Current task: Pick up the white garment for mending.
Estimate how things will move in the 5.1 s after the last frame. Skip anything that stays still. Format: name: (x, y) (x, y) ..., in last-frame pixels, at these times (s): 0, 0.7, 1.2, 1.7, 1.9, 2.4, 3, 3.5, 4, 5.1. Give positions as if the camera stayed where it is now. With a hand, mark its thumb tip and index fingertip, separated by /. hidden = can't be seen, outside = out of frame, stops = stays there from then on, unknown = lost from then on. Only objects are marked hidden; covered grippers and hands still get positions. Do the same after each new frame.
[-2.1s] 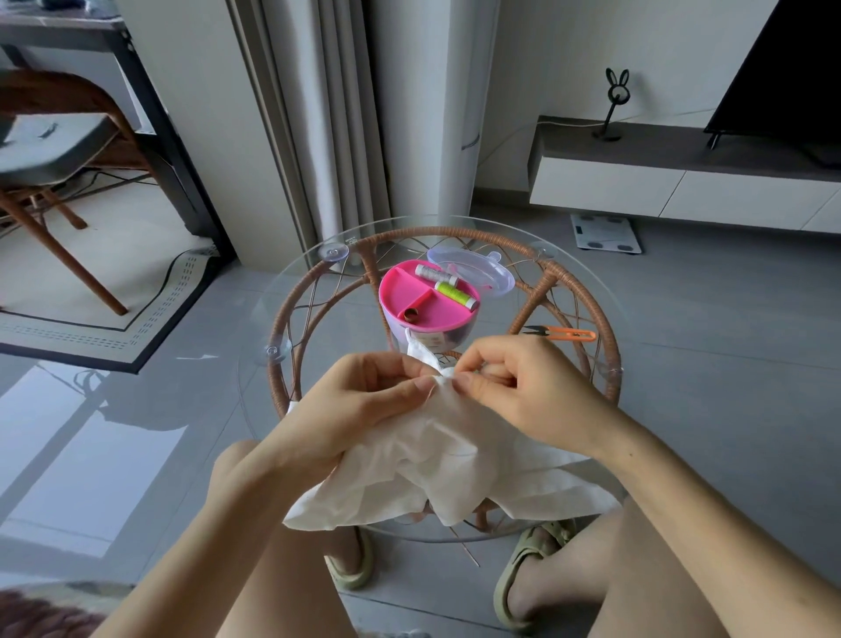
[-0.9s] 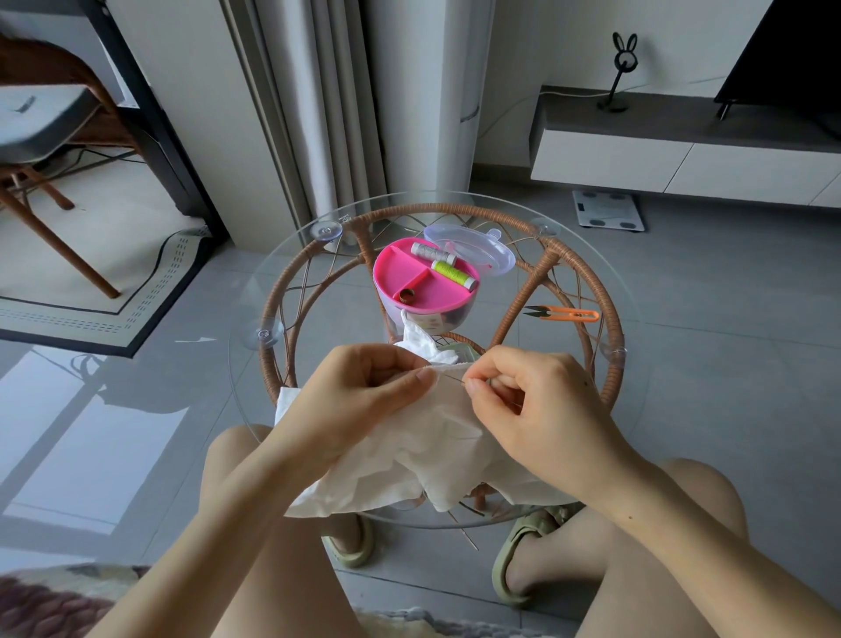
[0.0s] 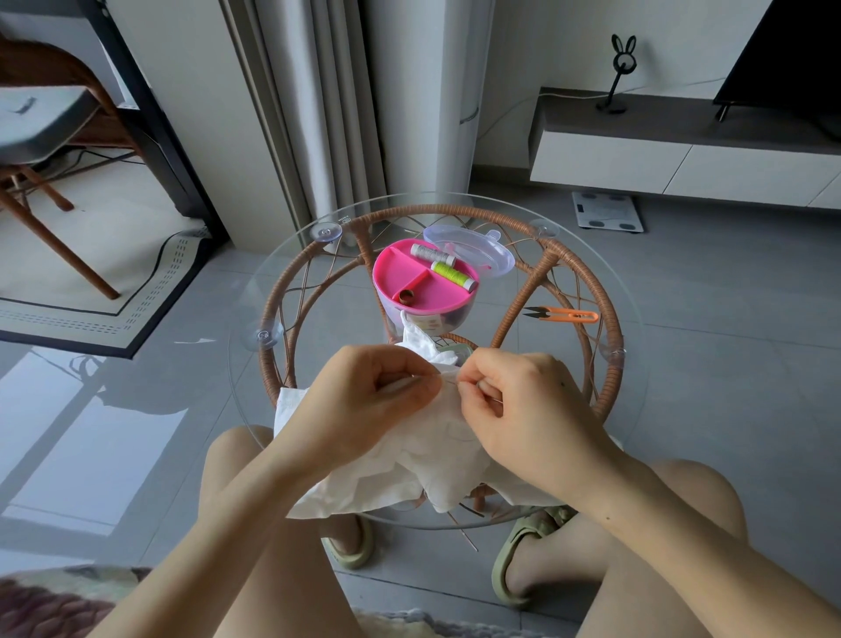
sewing needle with thread: (453, 378) (457, 379) (455, 379) (460, 371) (458, 371) (453, 369) (598, 323) (437, 358) (543, 297) (541, 462)
left hand: (435, 379)/(443, 386) (438, 383)/(442, 394) (450, 390)/(450, 398) (443, 378)/(442, 389) (453, 387)/(451, 390) (459, 378)/(454, 390) (376, 345)/(384, 363) (396, 349)/(406, 361) (408, 354)/(417, 368) (431, 359)/(436, 370)
right hand: (465, 384)/(469, 401) (461, 379)/(455, 388) (459, 383)/(455, 390) (465, 374)/(464, 377) (460, 374)/(457, 386) (461, 357)/(454, 363) (610, 327)/(609, 327) (451, 360)/(435, 357) (546, 286)/(530, 311) (512, 499)/(517, 489)

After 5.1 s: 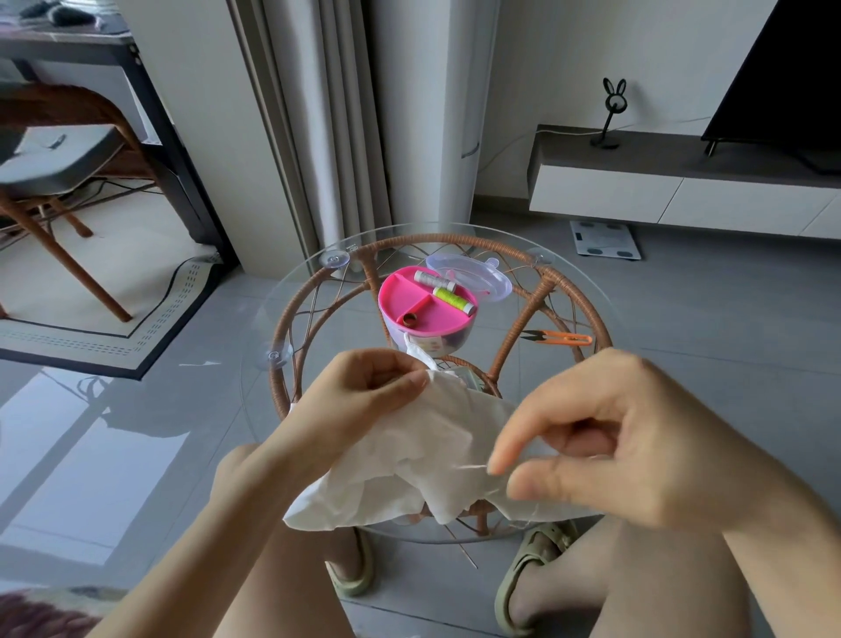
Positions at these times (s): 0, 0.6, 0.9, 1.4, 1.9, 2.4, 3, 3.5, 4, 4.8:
white garment: (427, 451) (438, 455) (439, 456) (432, 456) (431, 452) (434, 458) (438, 456) (437, 456) (436, 456) (446, 454)
sewing needle with thread: (526, 460) (481, 390) (506, 404) (470, 413) (468, 413) (464, 410) (468, 407) (459, 401) (459, 391) (585, 354)
left hand: (432, 375)/(437, 386) (445, 406)/(434, 415) (455, 414)/(449, 423) (448, 412)/(448, 420) (445, 409)/(449, 417) (454, 408)/(453, 415) (454, 412)/(452, 420) (453, 407)/(451, 413) (465, 407)/(461, 415) (403, 388)/(415, 393)
right hand: (501, 493)/(505, 484) (475, 389)/(486, 411) (481, 404)/(489, 417) (479, 416)/(477, 431) (483, 418)/(481, 433) (480, 414)/(471, 425) (470, 410)/(467, 417) (459, 410)/(457, 411) (463, 394)/(457, 390) (593, 365)/(582, 371)

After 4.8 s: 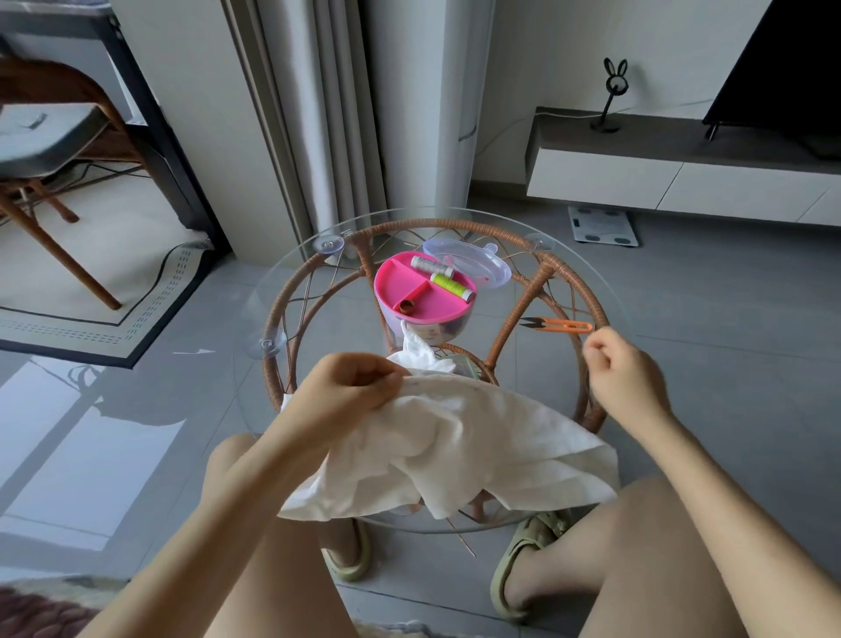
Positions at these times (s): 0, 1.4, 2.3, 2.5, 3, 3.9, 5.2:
white garment: (444, 445) (432, 444) (431, 447) (429, 446) (426, 446) (432, 450) (433, 451)
sewing needle with thread: (586, 342) (513, 451) (474, 385) (465, 396) (457, 394) (456, 391) (459, 384)
left hand: (400, 377)/(413, 382) (416, 378)/(429, 392) (436, 399)/(438, 413) (438, 396)/(438, 408) (435, 395)/(439, 406) (444, 395)/(444, 408) (450, 396)/(457, 407)
right hand: (594, 353)/(583, 359) (509, 450)/(530, 465) (480, 389)/(480, 397) (479, 395)/(474, 408) (468, 391)/(466, 404) (466, 393)/(456, 399) (461, 383)/(455, 378)

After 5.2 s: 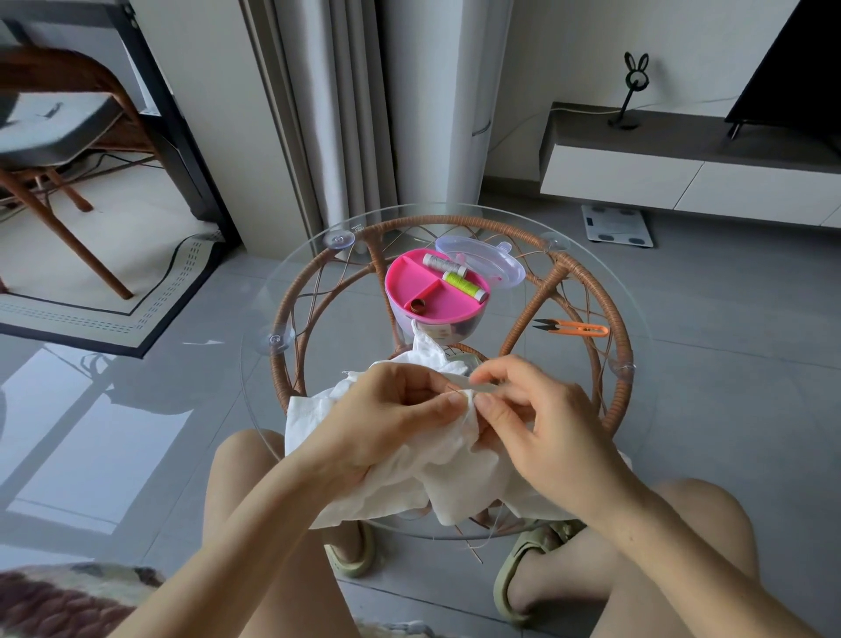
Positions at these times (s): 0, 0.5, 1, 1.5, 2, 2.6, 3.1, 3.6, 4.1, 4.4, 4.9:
white garment: (444, 456) (449, 456) (452, 448) (433, 452) (423, 448) (446, 455) (453, 453) (448, 454) (446, 459) (436, 456) (435, 454)
sewing needle with thread: (472, 388) (522, 355) (567, 341) (462, 380) (548, 484) (480, 392) (568, 356) (481, 389) (487, 394) (466, 400) (463, 401)
left hand: (462, 400)/(469, 412) (444, 393)/(445, 420) (403, 367)/(415, 379) (423, 370)/(427, 384) (446, 377)/(450, 388) (449, 404)/(438, 418) (448, 396)/(452, 405) (446, 393)/(452, 406) (447, 406)/(439, 410) (439, 401)/(437, 408) (439, 400)/(437, 405)
right hand: (474, 388)/(468, 382) (523, 361)/(516, 367) (565, 346)/(568, 346) (453, 383)/(453, 389) (484, 511)/(490, 509) (472, 390)/(477, 410) (541, 357)/(521, 314) (480, 388)/(481, 398) (493, 387)/(491, 404) (481, 399)/(478, 418) (477, 402)/(473, 415)

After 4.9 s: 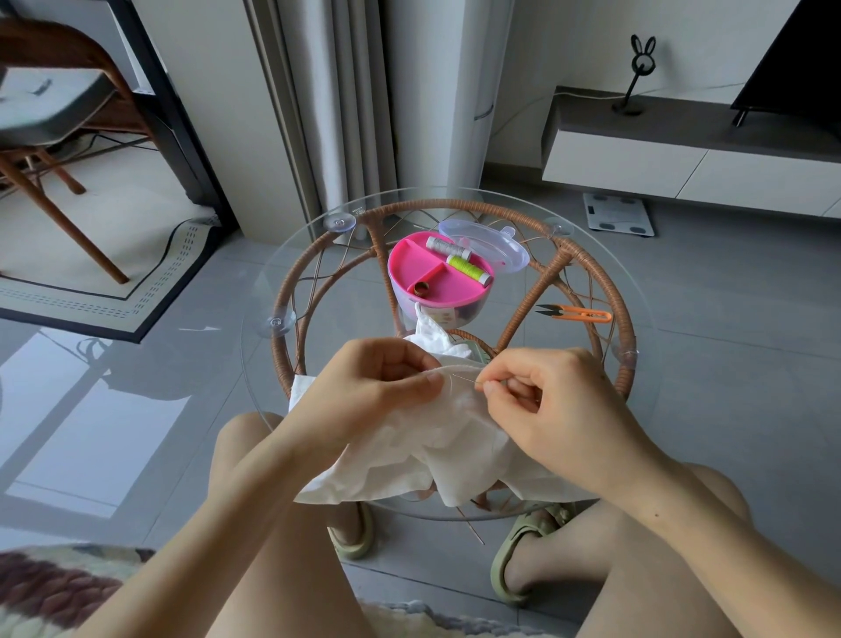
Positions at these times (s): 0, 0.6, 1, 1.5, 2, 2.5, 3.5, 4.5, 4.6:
sewing needle with thread: (469, 381) (464, 380) (468, 378) (469, 378) (470, 374) (469, 366) (543, 329) (572, 434) (497, 351)
left hand: (445, 381)/(443, 387) (450, 387)/(452, 388) (447, 382)/(449, 388) (449, 383)/(454, 397) (461, 390)/(453, 395) (472, 382)/(473, 397) (385, 336)/(404, 340) (440, 344)/(449, 356) (437, 352)/(449, 364)
right hand: (483, 383)/(479, 396) (476, 383)/(472, 398) (480, 377)/(471, 391) (476, 380)/(466, 384) (476, 378)/(476, 378) (470, 370)/(458, 361) (540, 335)/(540, 338) (505, 475)/(510, 468) (484, 364)/(489, 373)

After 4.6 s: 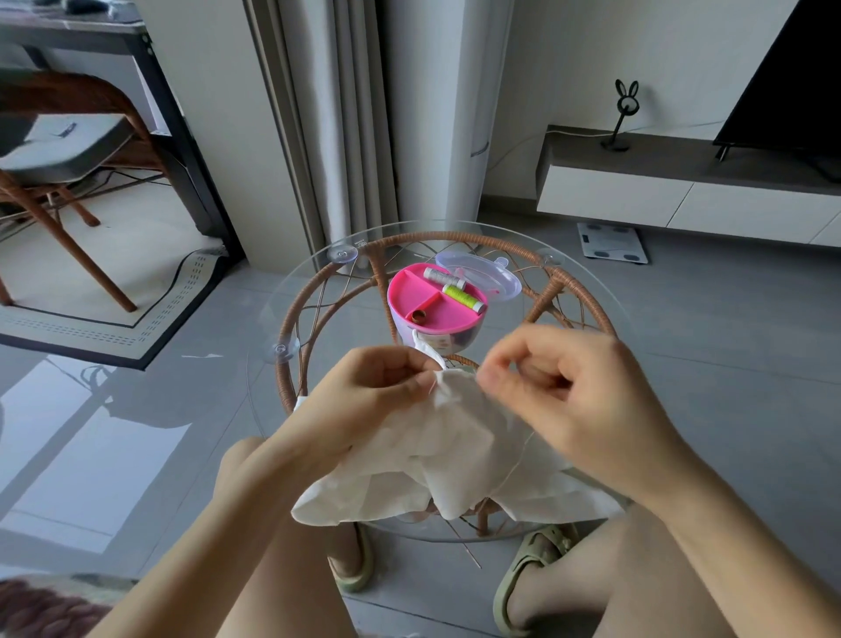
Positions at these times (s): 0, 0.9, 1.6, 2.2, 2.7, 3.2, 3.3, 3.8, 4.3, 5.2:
white garment: (447, 447) (439, 453) (433, 453) (432, 452) (432, 457) (441, 454) (444, 455) (442, 454) (443, 455) (453, 444)
sewing needle with thread: (484, 375) (477, 394) (466, 396) (460, 396) (453, 398) (461, 398) (464, 397) (459, 395) (460, 387) (586, 339)
left hand: (433, 376)/(443, 388) (436, 398)/(441, 410) (436, 395)/(443, 403) (438, 395)/(443, 403) (442, 405)/(451, 407) (439, 400)/(447, 411) (442, 400)/(447, 412) (454, 402)/(453, 414) (458, 396)/(462, 409) (410, 360)/(422, 367)
right hand: (472, 386)/(477, 395) (486, 392)/(475, 400) (478, 393)/(476, 407) (474, 392)/(473, 408) (467, 400)/(470, 417) (470, 394)/(460, 407) (471, 394)/(458, 404) (458, 393)/(449, 404) (466, 391)/(451, 377) (590, 344)/(591, 348)

